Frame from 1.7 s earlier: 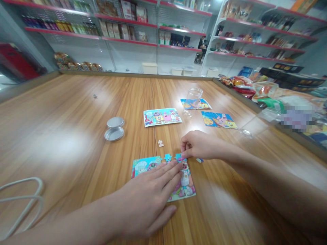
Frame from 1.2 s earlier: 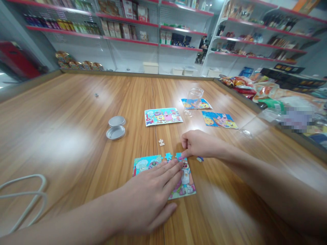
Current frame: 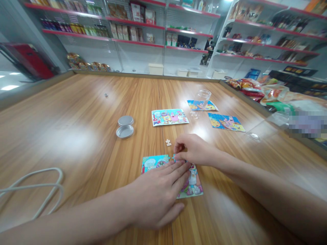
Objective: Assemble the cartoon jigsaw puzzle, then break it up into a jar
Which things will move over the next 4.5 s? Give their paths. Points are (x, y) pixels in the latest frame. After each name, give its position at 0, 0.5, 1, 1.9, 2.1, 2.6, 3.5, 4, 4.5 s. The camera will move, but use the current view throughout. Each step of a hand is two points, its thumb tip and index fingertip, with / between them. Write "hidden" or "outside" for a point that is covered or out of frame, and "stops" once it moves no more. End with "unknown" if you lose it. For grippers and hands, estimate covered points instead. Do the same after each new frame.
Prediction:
beige-backed puzzle piece: (168, 142) (171, 143) (167, 155) hidden hidden hidden hidden hidden hidden
turquoise edge puzzle piece: hidden hidden hidden hidden (204, 156) (204, 153) (191, 148) (191, 145) (182, 149)
left hand: (185, 207)/(194, 173) (181, 183)/(188, 173) (163, 160)/(165, 156) (167, 163)/(164, 167) (168, 163)/(171, 161) (164, 163)/(173, 161) (173, 175)/(183, 168) (173, 174)/(183, 168) (172, 171)/(181, 169)
right hand: (179, 155)/(177, 155) (172, 145)/(171, 142) (167, 159)/(172, 158) (173, 154)/(173, 155) (184, 139)/(183, 142) (207, 154)/(205, 151) (192, 151)/(193, 148) (192, 146)/(191, 144) (184, 148)/(181, 149)

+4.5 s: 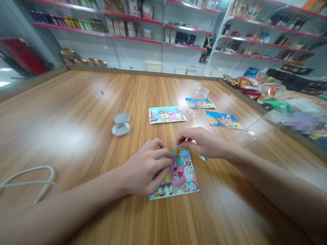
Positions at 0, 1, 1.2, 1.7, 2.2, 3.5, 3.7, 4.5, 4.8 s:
turquoise edge puzzle piece: (178, 146) (179, 154) (179, 154) (179, 154) hidden hidden hidden hidden hidden
dark blue and white puzzle piece: (204, 159) (204, 159) (204, 159) (202, 157) (163, 172) (140, 195) (144, 194) (145, 197) (143, 194)
left hand: (169, 169)/(178, 166) (170, 170)/(177, 166) (169, 171)/(177, 167) (149, 145)/(158, 146) (142, 176)/(155, 168) (141, 181)/(153, 180) stops
right hand: (181, 145)/(178, 146) (176, 155)/(168, 136) (182, 147)/(182, 140) (202, 159)/(204, 158) (168, 169)/(164, 170) (146, 197)/(151, 201) (150, 195)/(155, 194) (155, 195)/(152, 195) (155, 189)/(150, 192)

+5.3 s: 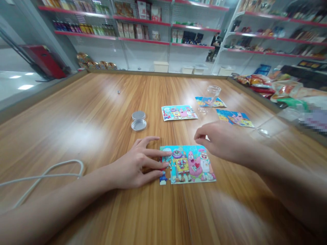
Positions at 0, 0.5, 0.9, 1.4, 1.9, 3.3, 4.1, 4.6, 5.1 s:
red patterned puzzle piece: hidden (179, 164) (197, 166) (192, 166) (168, 178) (173, 161) (180, 166) (181, 171) (181, 170)
left hand: (162, 173)/(170, 170) (160, 174)/(169, 170) (159, 172)/(168, 169) (159, 175)/(168, 172) (163, 180)/(171, 179) (163, 180)/(171, 171) (163, 177)/(169, 175) (163, 178)/(168, 174) (162, 178)/(171, 172)
right hand: (199, 141)/(198, 146) (181, 163)/(181, 164) (198, 160)/(204, 156) (196, 170)/(199, 172) (172, 179)/(168, 185) (179, 161)/(171, 161) (186, 171)/(182, 170) (187, 172)/(187, 172) (184, 173)/(182, 168)

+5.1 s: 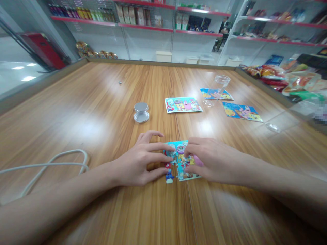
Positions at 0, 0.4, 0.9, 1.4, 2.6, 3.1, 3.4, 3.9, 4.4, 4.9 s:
red patterned puzzle piece: (185, 162) (184, 164) (184, 164) (181, 170) (174, 167) (173, 168) (171, 169) (179, 157) (175, 170) (178, 175)
right hand: (188, 165)/(186, 160) (188, 165)/(183, 165) (186, 166)/(186, 166) (183, 169)/(185, 164) (182, 168)/(174, 165) (176, 169)/(174, 167) (174, 170)/(177, 170) (184, 159)/(186, 166) (178, 175)/(177, 172) (178, 181)/(179, 178)

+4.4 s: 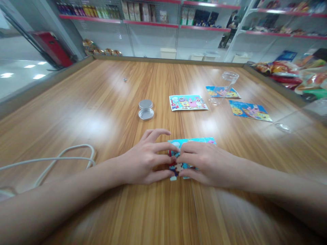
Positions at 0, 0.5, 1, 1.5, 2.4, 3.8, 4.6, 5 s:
red patterned puzzle piece: (179, 167) (182, 173) (183, 161) (186, 157) (180, 163) (191, 142) (191, 135) (180, 168)
left hand: (171, 171)/(174, 165) (170, 171)/(175, 165) (170, 172)/(175, 165) (179, 197)/(188, 175) (164, 187)/(175, 179) (166, 169)/(177, 168) (171, 170)/(177, 167) (171, 170)/(177, 168)
right hand: (182, 173)/(181, 170) (182, 178)/(183, 176) (186, 159)/(185, 164) (190, 160)/(185, 163) (184, 164)/(178, 166) (193, 142)/(193, 142) (192, 136)/(195, 137) (182, 172)/(184, 177)

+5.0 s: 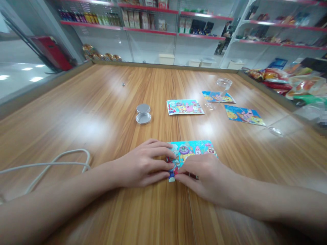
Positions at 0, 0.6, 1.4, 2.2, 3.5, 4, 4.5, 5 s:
blue cartoon picture card: (218, 97) (218, 97) (218, 97) (218, 97) hidden (237, 85) (213, 100) (212, 100)
left hand: (168, 175)/(173, 172) (167, 174)/(173, 171) (162, 176)/(167, 149) (160, 145)/(167, 139) (161, 145)/(167, 137) (168, 136)/(178, 130) (186, 175)/(206, 159) (196, 200)/(223, 183)
right hand: (178, 177)/(180, 181) (177, 179)/(179, 184) (220, 171)/(211, 147) (230, 125)/(227, 118) unknown

